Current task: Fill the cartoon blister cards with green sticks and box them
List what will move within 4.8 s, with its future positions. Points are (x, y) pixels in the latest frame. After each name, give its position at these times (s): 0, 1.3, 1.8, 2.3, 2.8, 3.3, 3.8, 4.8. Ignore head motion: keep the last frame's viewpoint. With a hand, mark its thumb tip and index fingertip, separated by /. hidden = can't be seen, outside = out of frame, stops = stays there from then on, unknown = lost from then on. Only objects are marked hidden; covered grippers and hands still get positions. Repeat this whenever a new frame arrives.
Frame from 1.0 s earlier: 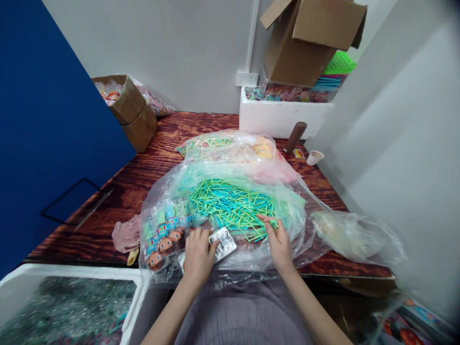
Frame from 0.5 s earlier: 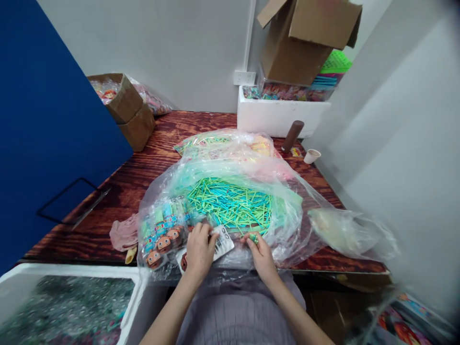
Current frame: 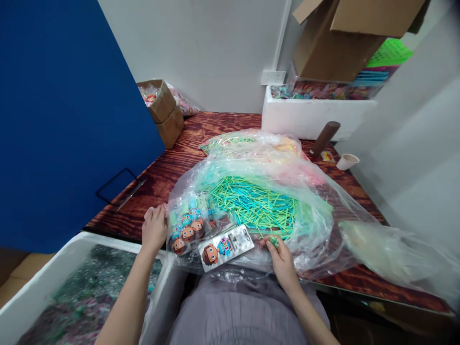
cartoon printed packet: (226, 247) (226, 247) (234, 241) (230, 243) (225, 244) (231, 248) (229, 252) (241, 263)
bunch of green sticks: (274, 241) (276, 242) (273, 242) (275, 244) (278, 245) (279, 247) (294, 230) hidden
left hand: (163, 213)/(163, 205) (239, 239)/(238, 229) (237, 227)/(238, 227) (232, 223)/(233, 227) (230, 228)/(226, 227) (238, 231)/(238, 234) (235, 235)/(235, 237) (246, 245)/(248, 246)
right hand: (268, 241)/(265, 242) (270, 240)/(266, 241) (269, 240)/(264, 241) (269, 241)/(265, 241) (272, 242)/(264, 240) (271, 244)/(264, 242) (287, 226)/(282, 226) (278, 220)/(277, 222)

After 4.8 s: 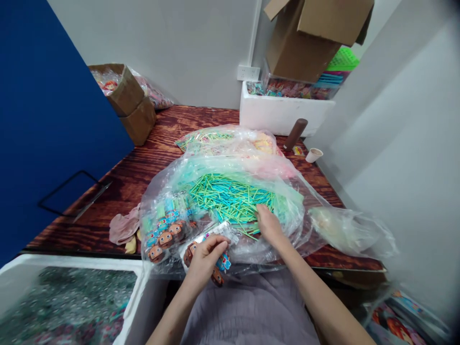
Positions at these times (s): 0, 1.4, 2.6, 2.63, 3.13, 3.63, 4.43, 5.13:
cartoon printed packet: (223, 262) (232, 266) (235, 252) (235, 252) (231, 263) (171, 216) (178, 214) (176, 214)
bunch of green sticks: hidden (250, 222) (238, 240) (238, 240) (234, 251) (170, 204) (173, 206) hidden
left hand: (227, 243)/(229, 244) (234, 245)/(235, 244) (236, 240)/(236, 236) (235, 240)/(236, 236) (234, 244)/(233, 240) (165, 202)/(164, 199) (180, 211)/(168, 199) (180, 216)/(174, 205)
right hand: (257, 214)/(256, 216) (250, 213)/(245, 217) (243, 231)/(238, 232) (243, 231)/(238, 233) (239, 236)/(232, 235) (271, 224)/(267, 225) (268, 222)/(267, 226) (265, 215)/(262, 217)

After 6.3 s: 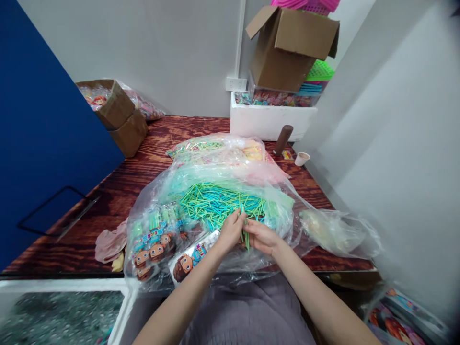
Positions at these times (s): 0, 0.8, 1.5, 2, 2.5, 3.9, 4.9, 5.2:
cartoon printed packet: (197, 255) (197, 255) (197, 255) (208, 253) (197, 263) (205, 263) (202, 273) (199, 270)
bunch of green sticks: (246, 231) (250, 234) (251, 237) (252, 237) (254, 220) (246, 245) hidden hidden
right hand: (239, 225)/(238, 228) (246, 236)/(242, 237) (245, 237)/(242, 237) (247, 237)/(244, 236) (252, 220)/(247, 218) (239, 246)/(234, 247) (246, 237)/(243, 241) (244, 245)/(237, 243)

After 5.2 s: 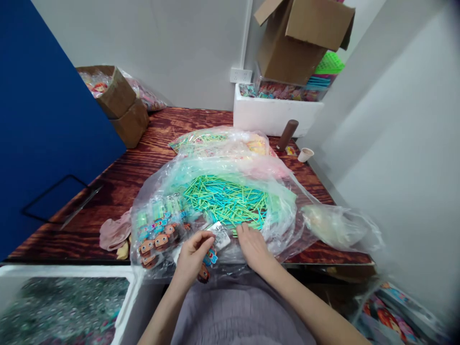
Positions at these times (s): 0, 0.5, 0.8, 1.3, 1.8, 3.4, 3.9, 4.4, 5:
cartoon printed packet: (210, 257) (214, 258) (213, 258) (222, 261) (222, 262) (212, 268) (162, 218) (162, 218) (161, 224)
bunch of green sticks: hidden hidden (254, 224) (249, 209) (244, 219) (216, 254) (158, 206) (153, 210) hidden
left hand: (214, 239)/(215, 239) (217, 240)/(217, 239) (217, 239)/(218, 241) (227, 240)/(229, 241) (227, 242)/(229, 242) (221, 244)/(222, 241) (152, 201)/(151, 202) (157, 209)/(148, 202) (164, 220)/(152, 209)
right hand: (247, 238)/(240, 235) (248, 236)/(241, 235) (248, 224)/(248, 226) (250, 202)/(248, 203) (245, 208)/(243, 212) (221, 242)/(214, 241) (257, 218)/(252, 218) (266, 205)/(258, 201) (259, 204)/(254, 202)

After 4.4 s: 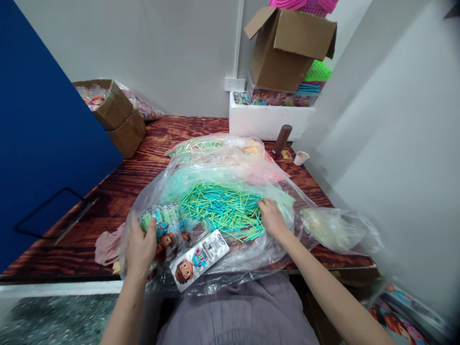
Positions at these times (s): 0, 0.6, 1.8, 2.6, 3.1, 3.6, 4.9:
cartoon printed packet: (159, 228) (158, 235) (149, 241) stops
cartoon printed packet: (200, 259) (200, 259) (200, 259) (200, 259) (200, 259) (200, 259) (212, 251)
bunch of green and blue sticks: hidden hidden hidden (252, 217) (255, 222) hidden (247, 243)
left hand: (154, 219)/(145, 213) (161, 231)/(149, 219) (232, 236)/(232, 224) (246, 238)/(243, 227) (247, 242)/(250, 251) (257, 258)/(259, 231) (209, 237)/(212, 239)
right hand: (264, 211)/(256, 207) (258, 209)/(252, 208) (246, 227)/(252, 228) (247, 209)/(248, 211) (250, 218)/(249, 213) (241, 242)/(235, 232) (240, 242)/(235, 244)

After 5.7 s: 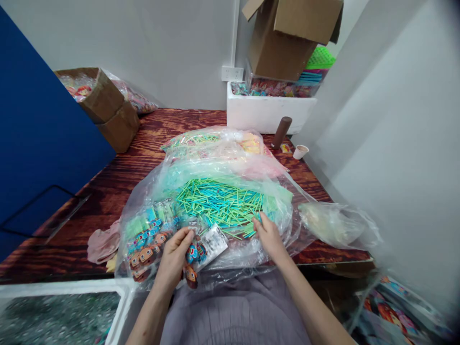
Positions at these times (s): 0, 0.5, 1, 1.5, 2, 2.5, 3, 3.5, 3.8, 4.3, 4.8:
cartoon printed packet: (194, 254) (201, 262) (211, 272) (214, 275) (218, 279) (223, 275) (223, 271) (226, 255) (227, 251) (224, 252) (229, 242)
bunch of green and blue sticks: (257, 217) (252, 220) (245, 224) (242, 230) (245, 229) (238, 239) (235, 240) (236, 230) (233, 232) (229, 238) (233, 236)
left hand: (195, 233)/(196, 235) (207, 241)/(209, 243) (219, 249)/(222, 252) (221, 252)/(224, 256) (226, 254)/(229, 257) (227, 253)/(233, 252) (225, 252)/(230, 252) (227, 238)/(229, 236) (228, 234)/(230, 234) (223, 234)/(223, 233) (228, 242)/(227, 223)
right hand: (252, 220)/(251, 224) (256, 217)/(252, 217) (241, 222)/(237, 214) (240, 223)/(238, 226) (247, 218)/(243, 221) (236, 231)/(228, 234) (231, 232)/(220, 233) (253, 214)/(245, 205) (243, 221)/(236, 216) (236, 227)/(232, 229) (241, 228)/(240, 235)

